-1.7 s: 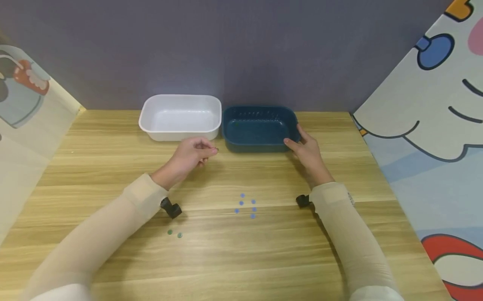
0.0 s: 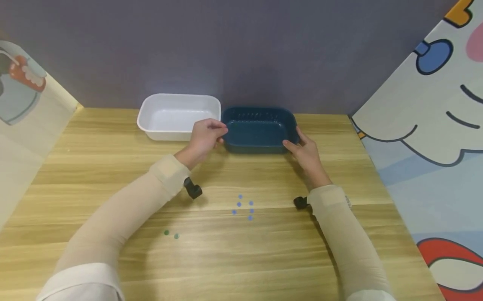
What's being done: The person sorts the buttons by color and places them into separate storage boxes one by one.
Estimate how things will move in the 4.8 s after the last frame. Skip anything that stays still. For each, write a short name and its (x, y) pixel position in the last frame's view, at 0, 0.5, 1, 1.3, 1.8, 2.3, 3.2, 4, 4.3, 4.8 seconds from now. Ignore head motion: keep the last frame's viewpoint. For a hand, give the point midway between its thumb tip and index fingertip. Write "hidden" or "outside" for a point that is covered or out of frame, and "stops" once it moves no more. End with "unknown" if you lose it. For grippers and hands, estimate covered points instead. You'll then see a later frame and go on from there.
small green button: (166, 232) (166, 232) (166, 232) (166, 232) (166, 232) (181, 204) (206, 158) (229, 132) (234, 128) hidden
left hand: (229, 128) (218, 135) (192, 174) (174, 206) (166, 233) (164, 233) (206, 159) (231, 132) (234, 129) (236, 127)

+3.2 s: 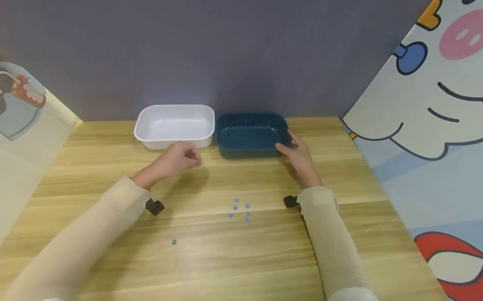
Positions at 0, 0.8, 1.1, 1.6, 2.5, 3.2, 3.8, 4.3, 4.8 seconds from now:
small green button: (202, 162) (223, 137) (227, 133) hidden hidden hidden hidden hidden hidden
left hand: (201, 163) (225, 137) (228, 134) (229, 132) (211, 160) (204, 178) (201, 190) (199, 199) (187, 227)

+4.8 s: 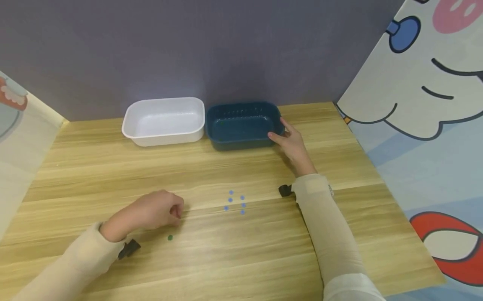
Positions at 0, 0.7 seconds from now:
left hand: (180, 223) (175, 234)

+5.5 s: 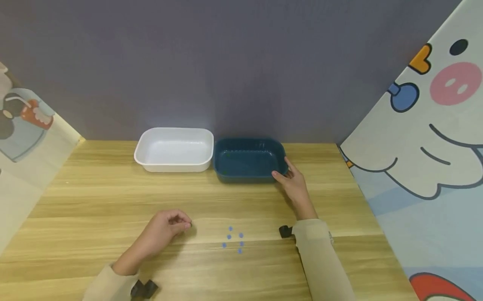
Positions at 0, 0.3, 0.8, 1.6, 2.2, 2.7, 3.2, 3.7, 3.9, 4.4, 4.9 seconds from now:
small green button: (191, 225) (191, 216) (202, 189) (218, 165) hidden hidden hidden hidden hidden hidden hidden
left hand: (190, 227) (191, 218) (202, 190) (218, 165) (219, 164) (225, 177) (225, 176) (225, 172) (225, 171) (225, 169) (151, 148)

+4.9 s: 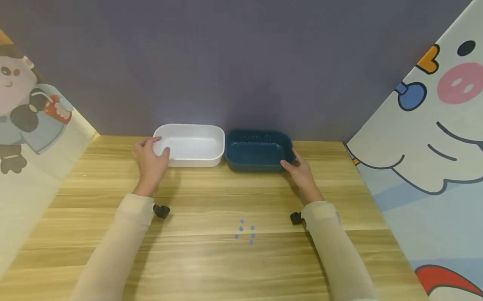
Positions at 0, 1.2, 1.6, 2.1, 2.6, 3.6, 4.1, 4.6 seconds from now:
white storage box: (189, 145) (188, 146) (187, 150) (185, 158) (185, 163) stops
left hand: (167, 143) (159, 148) (158, 154) (154, 163) (154, 168) stops
right hand: (290, 154) (285, 176) (285, 181) (279, 185) (271, 191) (257, 216) (245, 223) (245, 223)

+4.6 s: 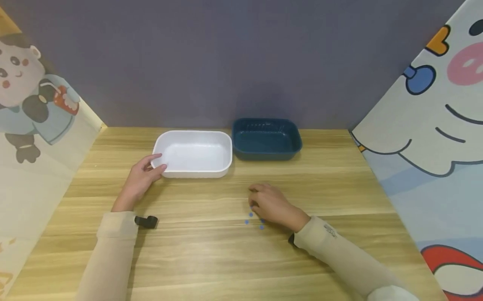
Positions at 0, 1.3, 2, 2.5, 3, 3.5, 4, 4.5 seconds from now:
small blue button: hidden (240, 173) (224, 161) (220, 159) hidden hidden hidden hidden
right hand: (254, 210) (241, 176) (226, 164) (222, 162) (228, 160) (238, 164) (248, 185) (263, 209)

